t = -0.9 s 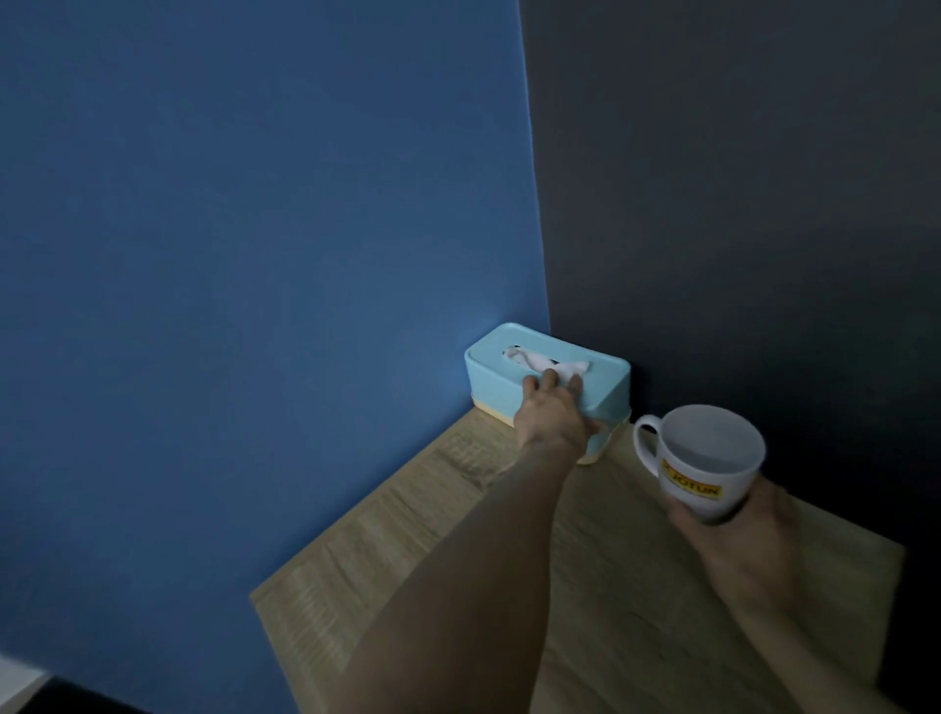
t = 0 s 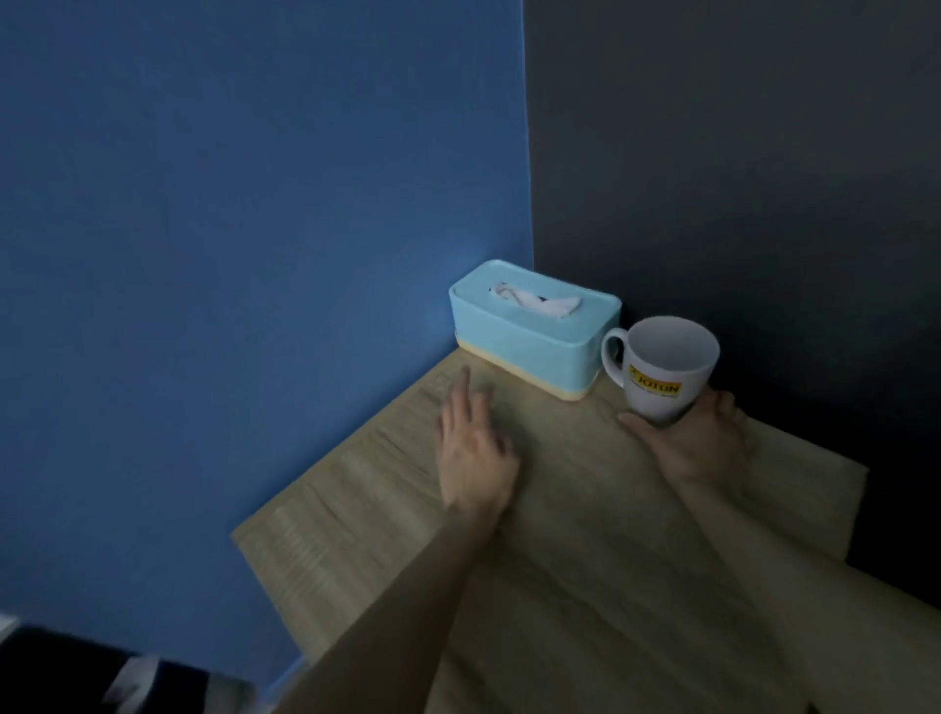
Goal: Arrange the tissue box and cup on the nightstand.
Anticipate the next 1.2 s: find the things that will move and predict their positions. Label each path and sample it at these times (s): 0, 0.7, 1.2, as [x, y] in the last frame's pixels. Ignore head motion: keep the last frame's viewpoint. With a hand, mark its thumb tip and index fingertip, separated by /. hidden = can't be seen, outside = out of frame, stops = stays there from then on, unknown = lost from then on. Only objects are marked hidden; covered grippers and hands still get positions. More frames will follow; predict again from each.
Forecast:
left hand: [499, 432]/[488, 379] [489, 460]/[480, 423] outside/[439, 655]
right hand: [618, 414]/[692, 396] [650, 440]/[735, 435] outside/[606, 701]

